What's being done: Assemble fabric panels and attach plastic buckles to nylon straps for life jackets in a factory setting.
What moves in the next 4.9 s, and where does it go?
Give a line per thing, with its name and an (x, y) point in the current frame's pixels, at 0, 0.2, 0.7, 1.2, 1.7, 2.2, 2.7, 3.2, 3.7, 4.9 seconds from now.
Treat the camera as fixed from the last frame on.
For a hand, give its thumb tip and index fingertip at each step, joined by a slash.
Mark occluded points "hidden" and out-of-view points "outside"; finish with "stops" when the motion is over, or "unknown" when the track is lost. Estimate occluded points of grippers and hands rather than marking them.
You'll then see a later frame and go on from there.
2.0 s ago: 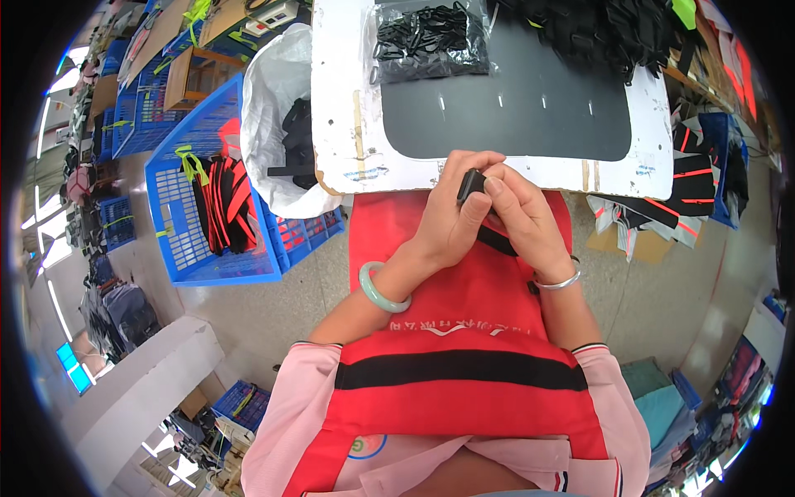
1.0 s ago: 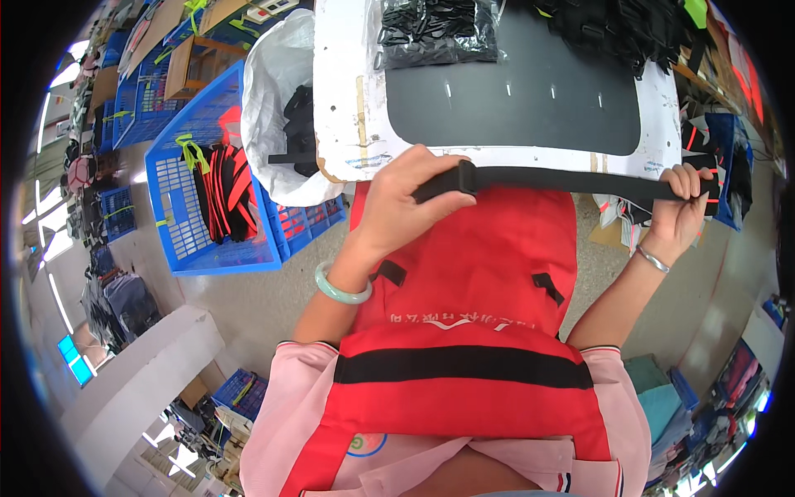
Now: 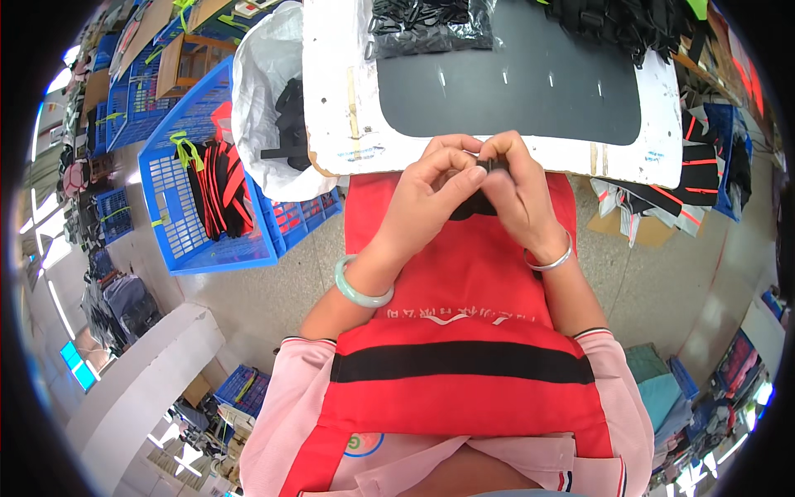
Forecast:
black nylon strap with buckle: (477, 199) (423, 157) (394, 159) (239, 126) (286, 76) hidden hidden hidden hidden hidden
black nylon strap with buckle: hidden hidden hidden hidden hidden (614, 23) (593, 54) (578, 32) (507, 112) (459, 178)
left hand: (480, 178)/(473, 179) (344, 132)/(366, 124) (271, 156)/(282, 144) (138, 159)/(145, 138) (287, 113)/(287, 107) (450, 127)/(452, 122) (553, 72)/(545, 73) (554, 89)/(555, 94) (305, 161)/(306, 150) (463, 67)/(458, 68)
right hand: (481, 159)/(492, 159) (480, 196)/(497, 163) (469, 185)/(476, 159) (641, 38)/(657, 24) (593, 48)/(602, 32) (596, 36)/(613, 43) (531, 126)/(533, 131) (604, 150)/(581, 153) (704, 124)/(695, 115) (488, 88)/(502, 90)

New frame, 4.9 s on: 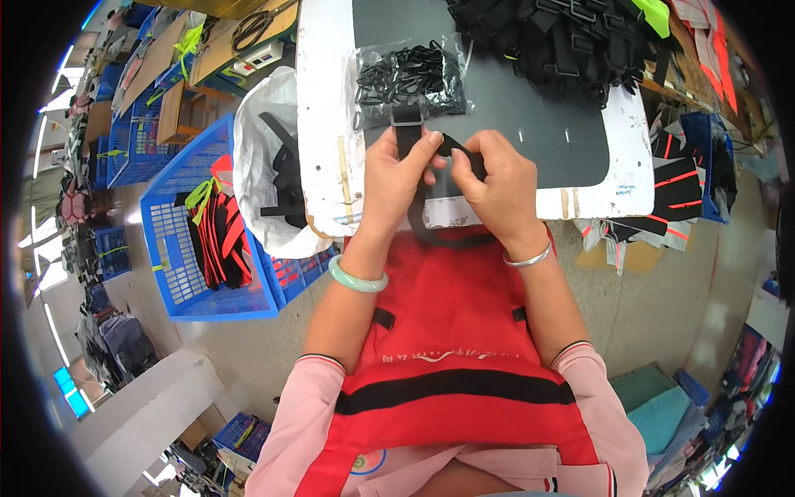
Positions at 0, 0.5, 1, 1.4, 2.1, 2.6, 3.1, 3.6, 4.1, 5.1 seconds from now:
black nylon strap with buckle: (437, 240) (446, 267) (449, 256) (456, 266) (471, 275) (452, 272) (466, 297) (478, 263) (501, 226) (464, 269)
left hand: (438, 136)/(435, 137) (437, 185)/(446, 175) (450, 200)/(450, 187) (455, 214)/(460, 204) (474, 241)/(471, 231) (432, 204)/(446, 218) (453, 253)/(468, 206) (492, 263)/(477, 210) (435, 247)/(424, 217) (474, 269)/(453, 260)
right hand: (461, 154)/(473, 155) (462, 190)/(468, 185) (470, 199)/(476, 196) (473, 221)/(476, 216) (485, 224)/(487, 226) (479, 229)/(485, 224) (464, 248)/(463, 246) (492, 237)/(477, 225) (687, 225)/(689, 213) (470, 235)/(472, 235)

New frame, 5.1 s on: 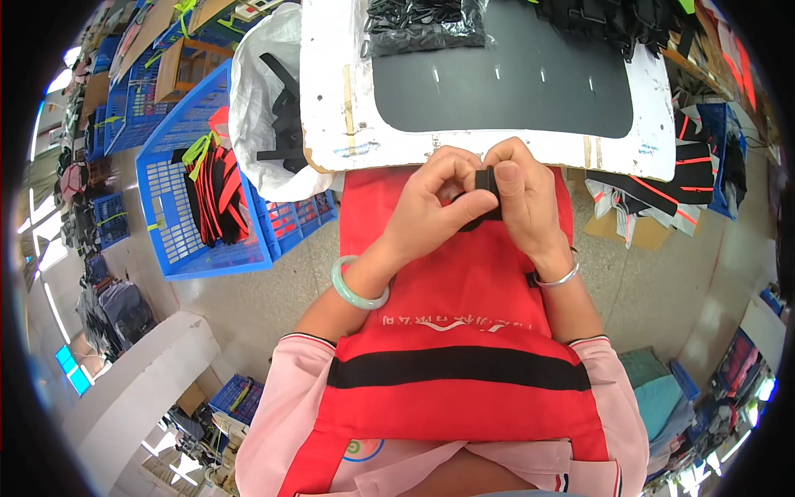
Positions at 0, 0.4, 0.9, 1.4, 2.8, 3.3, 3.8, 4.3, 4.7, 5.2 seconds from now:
black nylon strap with buckle: (484, 199) (409, 164) (174, 87) hidden hidden hidden hidden hidden hidden hidden
black nylon strap with buckle: hidden hidden hidden hidden hidden hidden hidden (569, 12) (564, 65) (462, 113)
left hand: (492, 208)/(469, 195) (308, 152)/(337, 131) (103, 154)/(118, 127) (326, 197)/(331, 201) (377, 205)/(375, 201) (363, 214)/(360, 209) (443, 193)/(441, 178) (506, 84)/(518, 92) (467, 168)/(470, 161) (298, 81)/(300, 77)
right hand: (491, 165)/(491, 169) (477, 197)/(488, 163) (504, 180)/(501, 167) (563, 204)/(560, 205) (576, 182)/(565, 176) (652, 175)/(647, 173) (655, 61)/(657, 57) (549, 96)/(550, 80) (553, 112)/(529, 112) (649, 89)/(619, 94)

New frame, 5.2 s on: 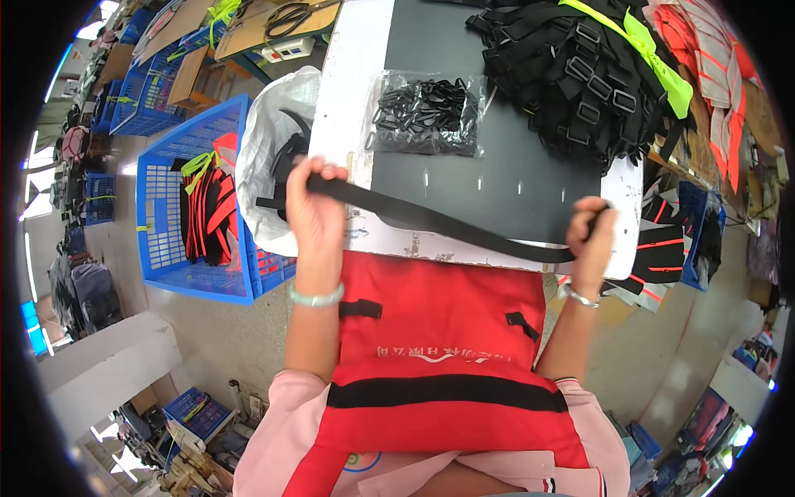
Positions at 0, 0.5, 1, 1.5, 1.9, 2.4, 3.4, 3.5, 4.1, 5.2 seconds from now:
black nylon strap with buckle: (441, 225) (426, 237) (444, 282) (441, 286) (446, 280) (454, 287) (476, 283) (484, 269) (491, 248) (465, 252)
left hand: (310, 163)/(313, 157) (405, 123)/(398, 113) (450, 176)/(453, 169) (454, 207)/(454, 189) (463, 226)/(466, 211) (468, 226)/(466, 222) (461, 235)/(477, 198) (471, 238)/(474, 202) (462, 268)/(469, 237) (474, 258)/(462, 251)
right hand: (614, 208)/(584, 211) (509, 220)/(511, 224) (472, 188)/(483, 184) (473, 213)/(480, 209) (482, 222)/(484, 219) (477, 237)/(483, 223) (489, 221)/(478, 221) (496, 220)/(483, 211) (551, 235)/(547, 223) (473, 242)/(476, 236)

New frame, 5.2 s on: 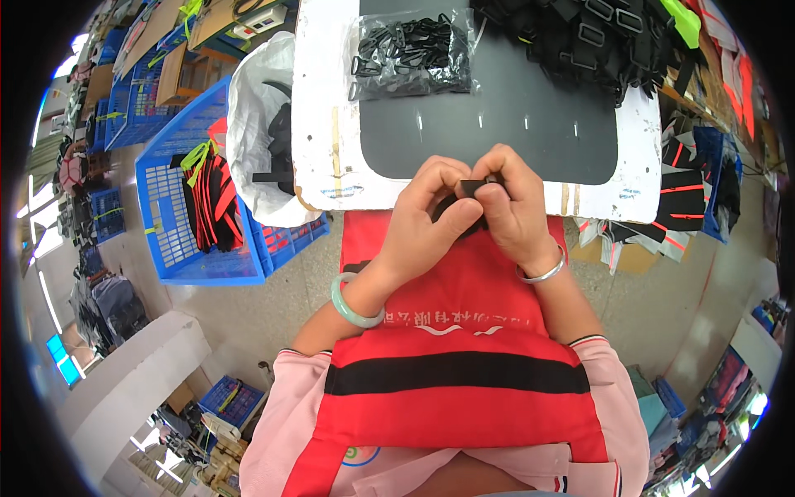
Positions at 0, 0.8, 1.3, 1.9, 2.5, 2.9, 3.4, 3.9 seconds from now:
black nylon strap with buckle: (470, 199) (215, 155) hidden hidden hidden hidden hidden hidden
black nylon strap with buckle: hidden hidden (518, 81) (484, 156) (471, 181) (467, 177) (463, 172) (456, 230)
left hand: (480, 204)/(465, 197) (131, 172)/(143, 151) (439, 137)/(456, 136) (331, 203)/(334, 197) (427, 62)/(413, 51) (434, 62)/(423, 48) (430, 55)/(424, 42) (448, 104)/(443, 105)
right hand: (477, 186)/(480, 179) (587, 58)/(593, 36) (500, 161)/(489, 162) (695, 129)/(683, 110) (597, 145)/(554, 152) (530, 144)/(534, 143) (518, 155)/(526, 152) (493, 136)/(502, 142)

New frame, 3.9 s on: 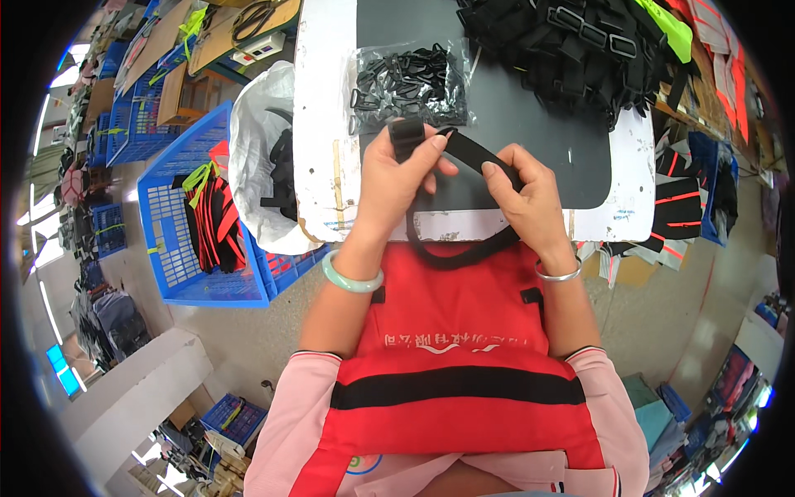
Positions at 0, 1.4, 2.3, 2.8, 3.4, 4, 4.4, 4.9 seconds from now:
black nylon strap with buckle: (453, 261) (472, 261) (445, 263) (470, 261) (470, 258) (466, 252) (462, 230) (470, 220)
left hand: (444, 140)/(439, 140) (465, 187)/(464, 180) (443, 186)/(443, 177) (476, 220)/(473, 207) (477, 202)/(473, 205) (471, 200)/(462, 201) (402, 167)/(473, 178) (401, 169)/(472, 173)
right hand: (488, 169)/(496, 173) (485, 189)/(490, 196) (477, 201)/(477, 206) (492, 221)/(488, 214) (485, 206)/(495, 198) (490, 224)/(497, 213) (477, 219)/(477, 232) (486, 207)/(478, 216)

